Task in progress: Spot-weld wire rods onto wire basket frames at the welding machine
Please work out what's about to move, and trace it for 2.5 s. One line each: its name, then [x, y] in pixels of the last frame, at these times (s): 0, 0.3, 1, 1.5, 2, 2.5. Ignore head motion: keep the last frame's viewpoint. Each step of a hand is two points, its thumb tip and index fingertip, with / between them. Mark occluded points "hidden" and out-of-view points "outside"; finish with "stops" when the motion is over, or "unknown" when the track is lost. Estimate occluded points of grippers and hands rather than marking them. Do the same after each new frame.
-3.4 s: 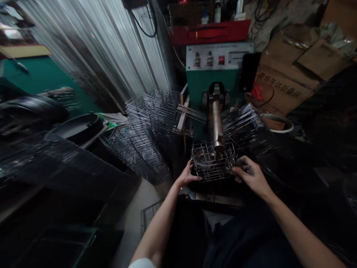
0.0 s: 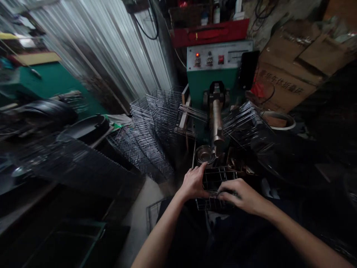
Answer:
wire basket: [218, 188] [222, 177] [219, 171] [216, 158] [216, 156] [219, 156]
left hand: [210, 197]/[207, 163] [214, 188]/[212, 155] [215, 176]/[212, 153] [213, 161]/[208, 140] [203, 141]/[204, 141] [202, 152]/[200, 155]
right hand: [219, 196]/[218, 197] [225, 185]/[217, 181] [223, 173]/[220, 170] [222, 158]/[223, 158] [226, 137]/[227, 139] [233, 136]/[236, 139]

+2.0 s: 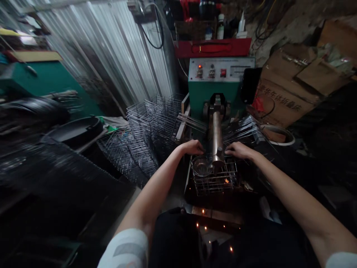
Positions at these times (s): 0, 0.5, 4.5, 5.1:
wire basket: hidden hidden [211, 239] [231, 256]
rectangular wire loop: hidden hidden [293, 166] [272, 196]
left hand: [201, 154]/[203, 154] [199, 168]/[198, 171] [177, 219]/[182, 213] [208, 237]/[206, 228]
right hand: [226, 152]/[227, 153] [234, 151]/[236, 154] [275, 148]/[273, 147] [263, 185]/[260, 186]

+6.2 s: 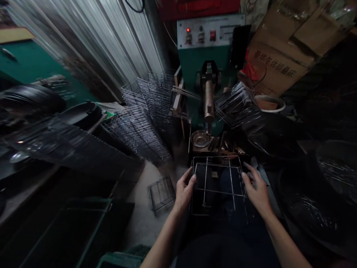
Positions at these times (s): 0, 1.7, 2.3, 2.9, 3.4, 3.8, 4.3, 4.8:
wire basket: [219, 188] [223, 197] [220, 193] [221, 191] [225, 189] [225, 189] [225, 189] [223, 193]
rectangular wire loop: [218, 186] [219, 185] [220, 195] [219, 194] hidden hidden hidden hidden
rectangular wire loop: hidden hidden hidden hidden [267, 137] [270, 141] [243, 192] [221, 192]
left hand: [196, 176]/[194, 169] [184, 173]/[177, 150] [197, 182]/[198, 171] [203, 217]/[196, 174] unknown
right hand: [243, 175]/[243, 165] [253, 179]/[252, 156] [243, 185]/[240, 172] [249, 203]/[243, 173] [266, 155]/[268, 152] [273, 158]/[274, 159] [299, 205]/[296, 213] [252, 189]/[247, 181]

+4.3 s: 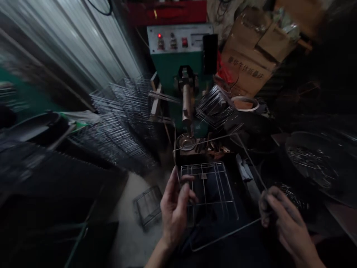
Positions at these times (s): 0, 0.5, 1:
rectangular wire loop: [220, 190] [204, 193] [208, 195]
left hand: [186, 185]/[175, 166] [176, 187]/[174, 177] [182, 187]/[181, 178]
right hand: [269, 193]/[268, 201] [233, 185]/[228, 177] [230, 188]/[227, 187]

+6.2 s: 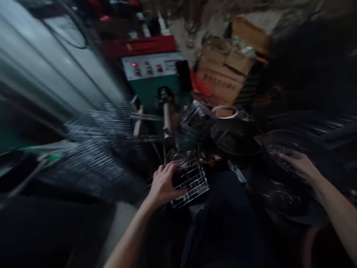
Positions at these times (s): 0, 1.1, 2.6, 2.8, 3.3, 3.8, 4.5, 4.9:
wire basket: [181, 182] [161, 180] [166, 173] [165, 174] [167, 170] [167, 166] [165, 161] [167, 159]
bunch of short wire rods: [290, 158] [179, 171] [186, 168] [186, 168] [185, 163] [184, 159] [183, 153] [191, 155]
left hand: [183, 189]/[179, 167] [168, 190]/[167, 169] [168, 179]/[167, 161] [167, 179]/[166, 160] [167, 173]/[167, 156] [165, 170]/[165, 153] [163, 163]/[165, 147] [161, 165]/[160, 145]
right hand: [275, 152]/[278, 156] [184, 176]/[175, 171] [181, 168]/[174, 164] [180, 168]/[174, 164] [179, 162]/[175, 160] [177, 159]/[175, 158] [179, 153]/[179, 154] [187, 154]/[189, 155]

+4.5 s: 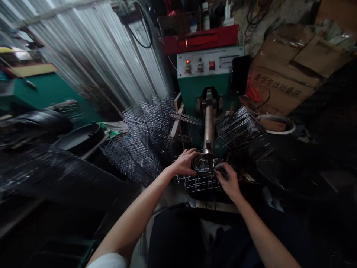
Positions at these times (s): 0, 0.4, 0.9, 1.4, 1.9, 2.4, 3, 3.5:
wire basket: [198, 173] [200, 171] [195, 170] [223, 192] [233, 189] [230, 182] [225, 174] [227, 174]
bunch of short wire rods: [222, 173] [231, 177] [236, 188] [215, 202] [221, 197] [221, 192] [221, 185] [222, 184]
left hand: [195, 174]/[200, 156] [193, 176]/[196, 152] [182, 183]/[176, 161] [212, 204]/[204, 172] [220, 202]/[210, 170] [219, 195]/[208, 166] [215, 185]/[204, 160] [214, 183]/[206, 158]
right hand: [217, 171]/[217, 172] [226, 175]/[227, 176] [231, 192]/[237, 196] [214, 201]/[212, 203] [225, 200]/[214, 196] [221, 192]/[212, 190] [216, 179]/[214, 181] [214, 175]/[218, 176]

